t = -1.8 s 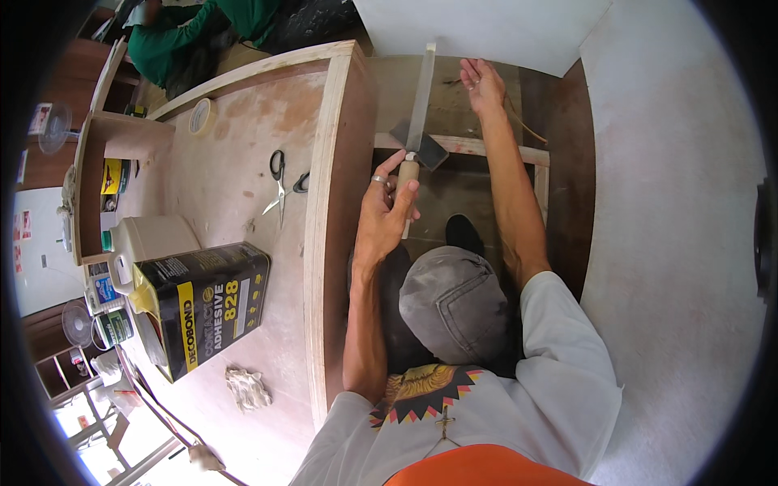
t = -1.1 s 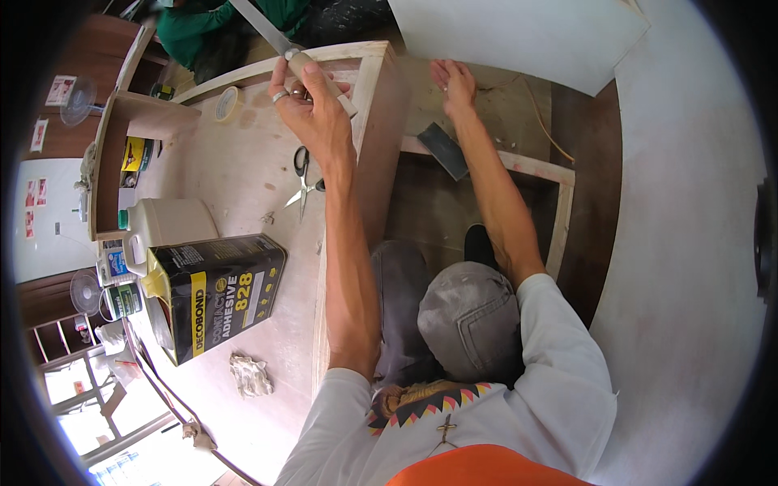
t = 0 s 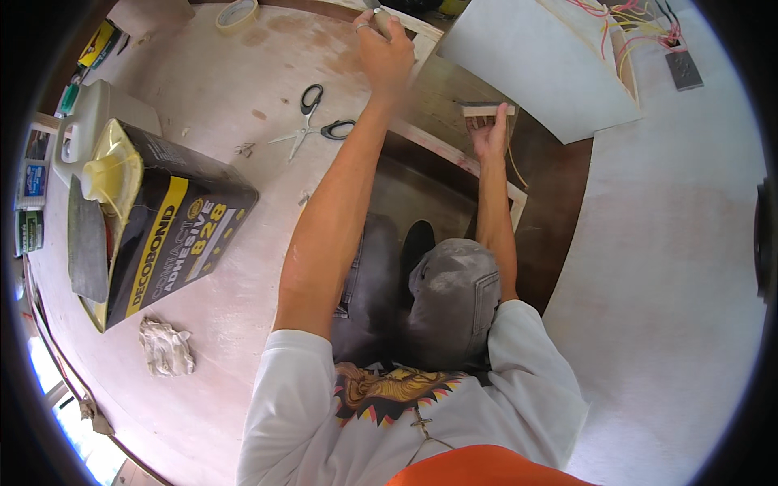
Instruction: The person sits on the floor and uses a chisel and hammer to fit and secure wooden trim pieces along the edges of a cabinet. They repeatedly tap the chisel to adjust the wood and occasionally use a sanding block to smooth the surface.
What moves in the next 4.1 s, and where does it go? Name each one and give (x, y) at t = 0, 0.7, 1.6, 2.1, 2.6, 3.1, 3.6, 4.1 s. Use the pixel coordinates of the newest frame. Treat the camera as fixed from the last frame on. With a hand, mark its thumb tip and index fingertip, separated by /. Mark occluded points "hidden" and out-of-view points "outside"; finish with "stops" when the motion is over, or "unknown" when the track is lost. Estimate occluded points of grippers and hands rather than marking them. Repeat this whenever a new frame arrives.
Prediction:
metal file with wooden handle: (377, 10) (399, 16) (396, 22) (388, 8) (399, 9) (405, 5) (392, 2) (401, 3)
gray sanding block: (485, 109) (473, 80) (462, 74) (480, 88) (466, 78) (487, 89) (500, 105) (528, 120)
left hand: (396, 19)/(374, 12) (413, 12)/(401, 10) (410, 8)/(403, 9) (403, 7)/(393, 9) (410, 10)/(404, 12) (421, 19)/(404, 11) (410, 17)/(390, 9) (415, 17)/(393, 10)
right hand: (501, 104)/(492, 103) (490, 86)/(493, 75) (478, 78)/(477, 68) (486, 86)/(484, 76) (480, 83)/(480, 74) (499, 93)/(496, 82) (517, 110)/(515, 98) (541, 122)/(534, 109)

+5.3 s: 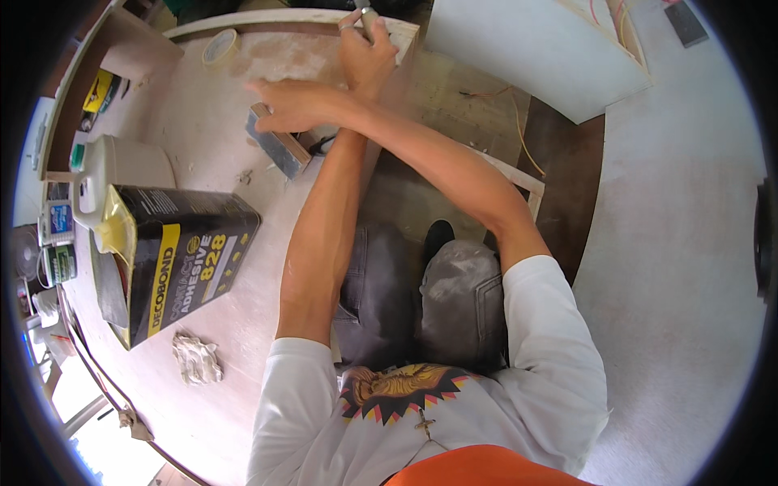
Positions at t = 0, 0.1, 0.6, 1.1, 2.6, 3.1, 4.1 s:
metal file with wooden handle: (366, 11) (342, 24) (353, 25) (359, 21) stops
left hand: (382, 21)/(365, 14) (353, 27)/(341, 23) (359, 16)/(347, 13) (364, 16)/(352, 11) (373, 22)/(354, 18) (378, 23)/(361, 20) (370, 33)/(353, 25)
right hand: (261, 124)/(258, 92) (260, 106)/(249, 75) (439, 56)/(439, 50) (439, 54)/(439, 55) (478, 89)/(478, 87) (507, 98)/(509, 95) (504, 97)/(499, 96)

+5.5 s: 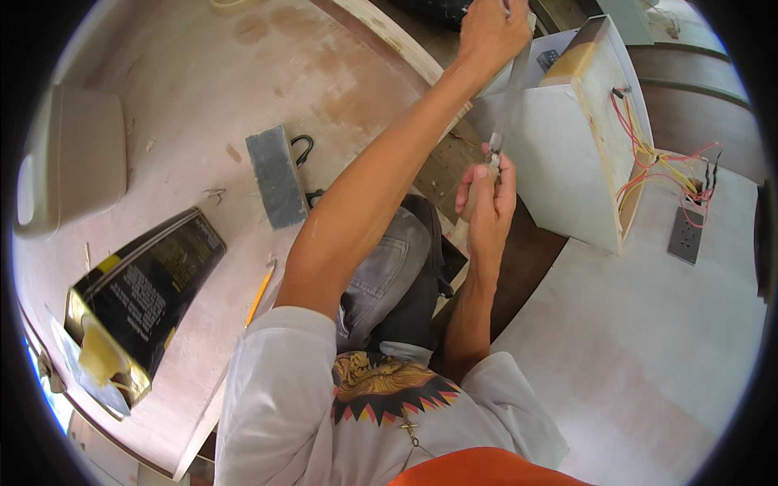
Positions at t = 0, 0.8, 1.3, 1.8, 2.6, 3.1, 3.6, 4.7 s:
metal file with wooden handle: (498, 136) (506, 156) (511, 154) (519, 152) (513, 174) (513, 175) (509, 174) (513, 166)
left hand: outside (558, 21)/(572, 35) (566, 22)/(575, 34) (561, 6)/(573, 20) (564, 8)/(579, 16) (564, 8)/(580, 20) (562, 8)/(577, 19) (562, 4)/(575, 14)
right hand: (482, 166)/(485, 147) (486, 181)/(496, 165) (490, 182)/(500, 163) (490, 195)/(522, 159) (495, 195)/(511, 171) (499, 198)/(510, 168) (495, 199)/(509, 170) (501, 188)/(508, 162)

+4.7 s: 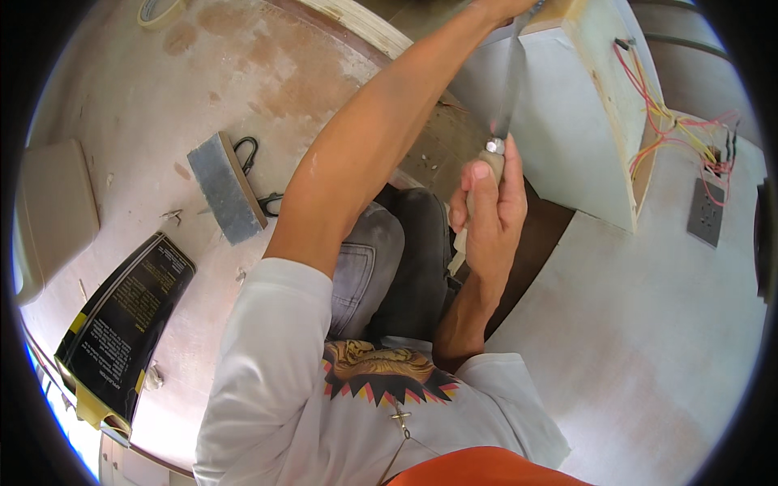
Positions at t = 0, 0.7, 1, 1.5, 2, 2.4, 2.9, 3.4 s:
metal file with wooden handle: (498, 135) (500, 131) (503, 138) (523, 140) (522, 134) (520, 127) (497, 129) (512, 142)
right hand: (483, 164)/(493, 130) (488, 161)/(503, 127) (491, 170)/(504, 134) (515, 172)/(522, 138) (509, 160)/(518, 128) (501, 154)/(515, 120) (474, 160)/(499, 125) (503, 173)/(500, 134)

